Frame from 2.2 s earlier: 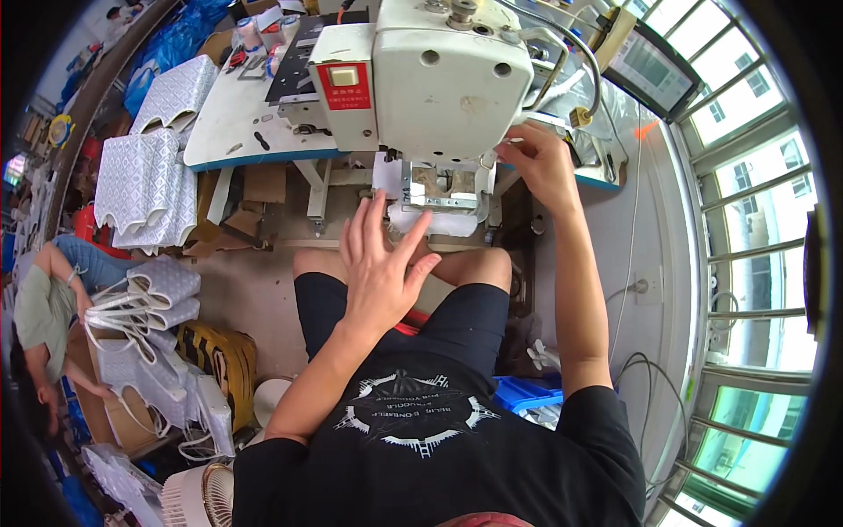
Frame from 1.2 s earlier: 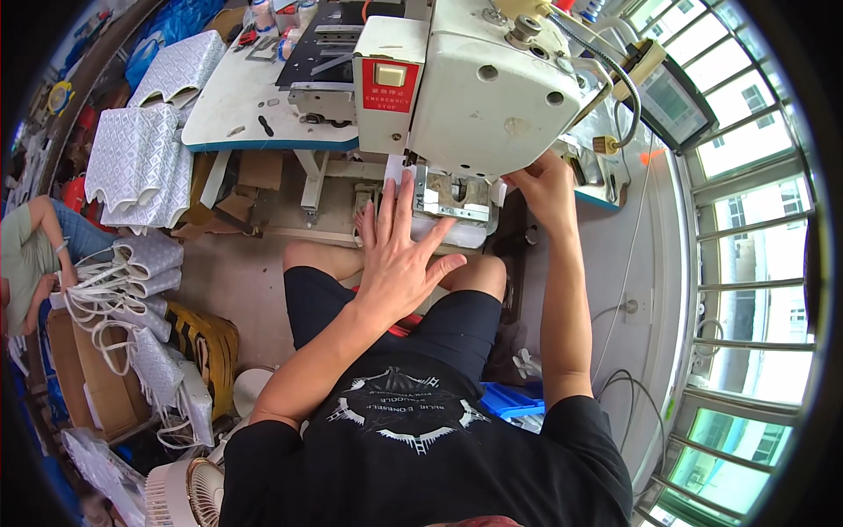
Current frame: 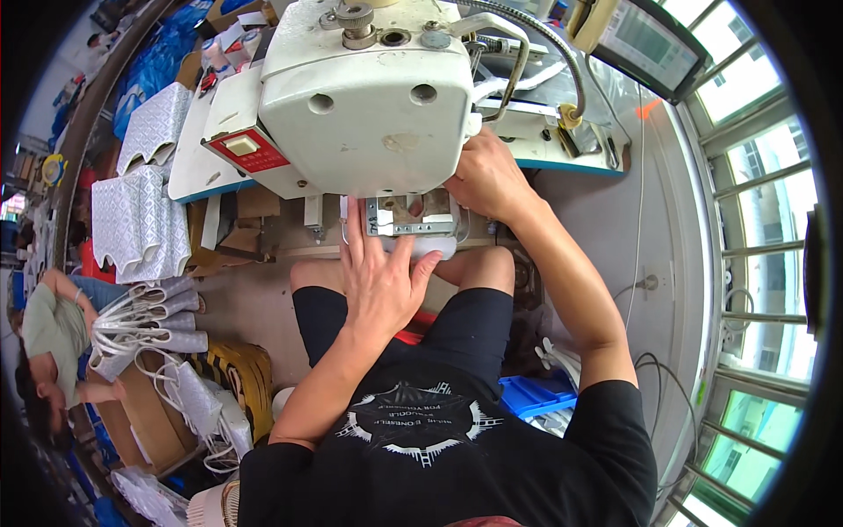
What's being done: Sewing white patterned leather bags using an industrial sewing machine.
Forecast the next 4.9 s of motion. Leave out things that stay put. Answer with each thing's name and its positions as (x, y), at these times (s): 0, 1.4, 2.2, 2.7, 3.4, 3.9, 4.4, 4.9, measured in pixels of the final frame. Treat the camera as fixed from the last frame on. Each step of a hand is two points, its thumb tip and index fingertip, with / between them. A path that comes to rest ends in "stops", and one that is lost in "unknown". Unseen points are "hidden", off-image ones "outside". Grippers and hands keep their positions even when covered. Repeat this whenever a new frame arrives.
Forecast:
white patterned leather bag: (122, 219) (122, 219) (105, 198) (259, 394) (338, 343) (329, 374) (326, 363) (354, 358)
left hand: (435, 254)/(410, 224) (402, 272)/(377, 231) (90, 223)/(90, 223) (213, 345)/(213, 325) (349, 400)/(323, 388) (348, 407)/(325, 399) (360, 400)/(337, 390) (377, 380)/(354, 367)
right hand: (433, 172)/(427, 163) (500, 215)/(497, 189) (462, 321)/(458, 312) (297, 371)/(258, 348) (355, 348)/(353, 339) (368, 371)/(351, 368) (365, 349)/(348, 345) (385, 317)/(380, 312)

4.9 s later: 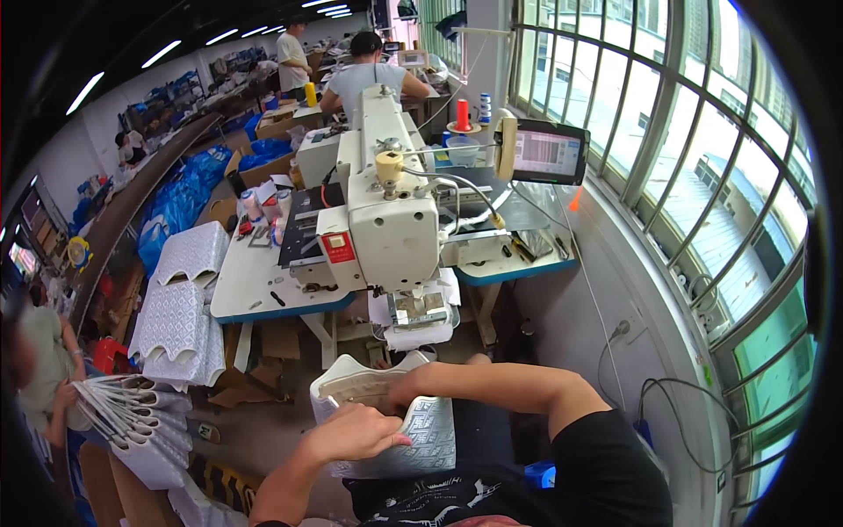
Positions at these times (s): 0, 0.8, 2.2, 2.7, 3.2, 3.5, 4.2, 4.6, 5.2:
white patterned leather bag: (386, 422) (397, 424) (409, 361) (400, 350) (396, 345) (384, 361) (389, 389) (396, 387) (393, 381)
left hand: (406, 441)/(385, 436) (397, 410)/(376, 411) (378, 332)/(366, 326) (375, 332)/(363, 327) (376, 331)/(363, 329) (383, 334)/(368, 336) (386, 322)/(366, 332) stops
right hand: (406, 416)/(402, 415) (415, 392)/(403, 399) (457, 308)/(465, 305) (456, 310)/(463, 307) (459, 309)/(466, 311) (460, 312)/(461, 324) (466, 298)/(458, 301) (462, 300)/(454, 304) (459, 301)/(453, 309)

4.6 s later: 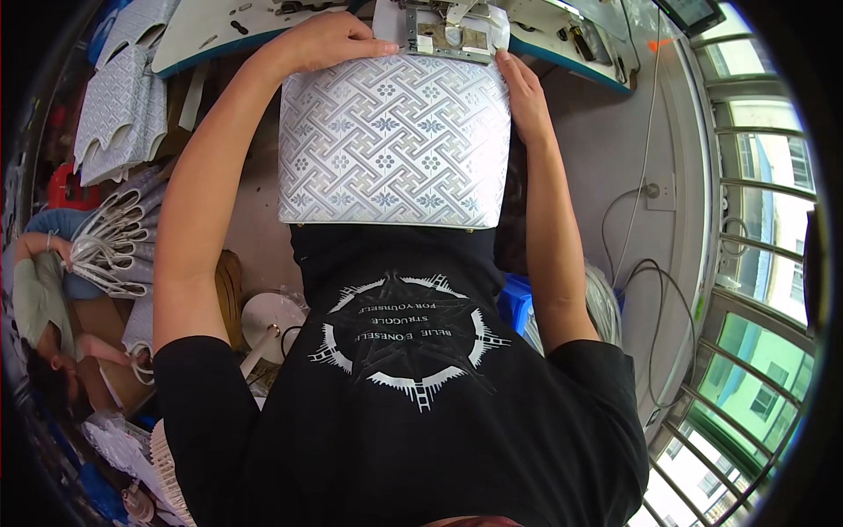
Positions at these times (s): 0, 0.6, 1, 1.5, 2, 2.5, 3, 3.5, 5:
left hand: (390, 54)/(346, 62) (384, 56)/(349, 61) (382, 65)/(351, 68) (438, 71)/(428, 35) (451, 67)/(441, 30) (445, 74)/(441, 42) (446, 68)/(442, 38) (441, 65)/(440, 40) (422, 65)/(430, 44)
right hand: (501, 54)/(483, 57) (495, 56)/(480, 63) (489, 63)/(477, 76) (484, 22)/(495, 23) (461, 26)/(458, 14) (466, 47)/(458, 37) (465, 19)/(452, 4) (460, 33)/(454, 23) (444, 34)/(435, 23)

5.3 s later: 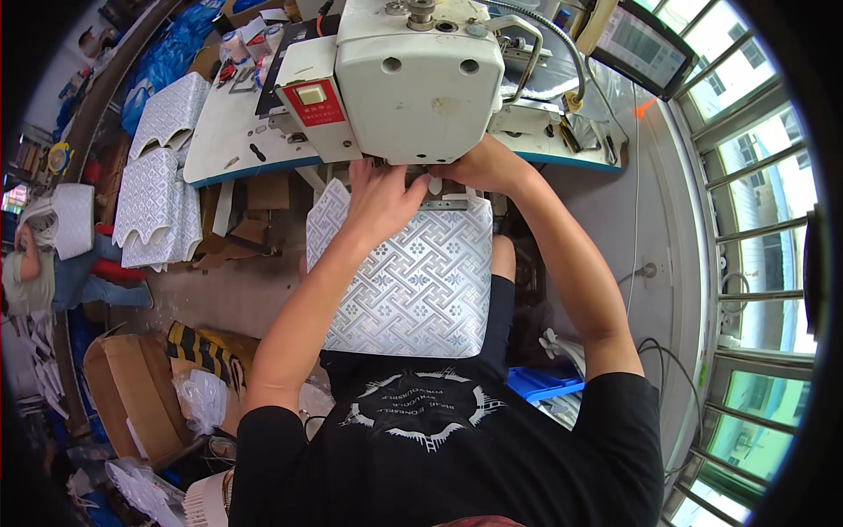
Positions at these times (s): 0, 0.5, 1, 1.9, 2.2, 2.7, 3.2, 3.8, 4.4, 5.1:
white patterned leather bag: (403, 277) (402, 276) (403, 278) (404, 279) (404, 282) (388, 276) (411, 261) (414, 256) (427, 244) (449, 236)
left hand: (419, 178)/(410, 148) (403, 198)/(401, 176) (408, 198)/(416, 177) (421, 220)/(420, 186) (415, 220)/(419, 186) (421, 224)/(420, 198) (458, 227)/(445, 191) (463, 220)/(446, 188) (472, 210)/(459, 181) (485, 209)/(474, 171)
right hand: (433, 168)/(425, 153) (433, 167)/(426, 154) (434, 168)/(425, 154) (436, 167)/(430, 158) (435, 166)/(429, 156) (437, 173)/(422, 155) (460, 161)/(460, 154) (465, 156)/(467, 154) (479, 149)/(484, 151) (522, 144)/(514, 143)

